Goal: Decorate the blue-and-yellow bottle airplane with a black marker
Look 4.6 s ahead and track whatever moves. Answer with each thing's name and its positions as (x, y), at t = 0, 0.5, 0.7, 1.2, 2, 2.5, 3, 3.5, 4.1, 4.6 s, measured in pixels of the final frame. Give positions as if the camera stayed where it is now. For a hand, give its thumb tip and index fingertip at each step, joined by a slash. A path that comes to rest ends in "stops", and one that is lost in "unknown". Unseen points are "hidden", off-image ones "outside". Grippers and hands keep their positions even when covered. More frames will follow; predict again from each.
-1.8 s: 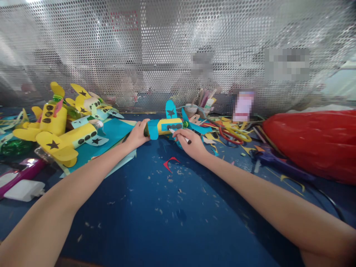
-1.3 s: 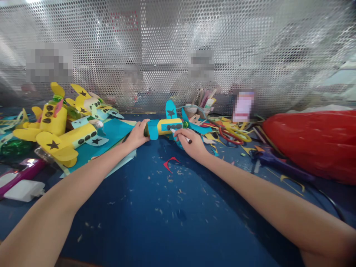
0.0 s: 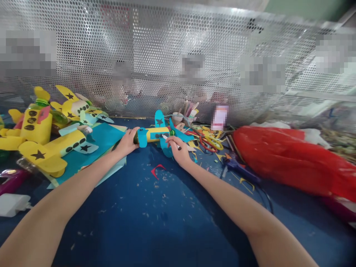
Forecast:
black marker with white barrel: (172, 142) (171, 143) (172, 142) (178, 142) (185, 145) (185, 145) (185, 145) (187, 144) (170, 142) (195, 126)
right hand: (171, 141)/(166, 144) (170, 141)/(166, 144) (171, 141)/(166, 144) (178, 134)/(182, 135) (212, 124)/(217, 122) (211, 123)/(217, 120) (201, 125)/(201, 124) (191, 144)/(185, 143) (163, 145)/(165, 140) (192, 123)/(191, 123)

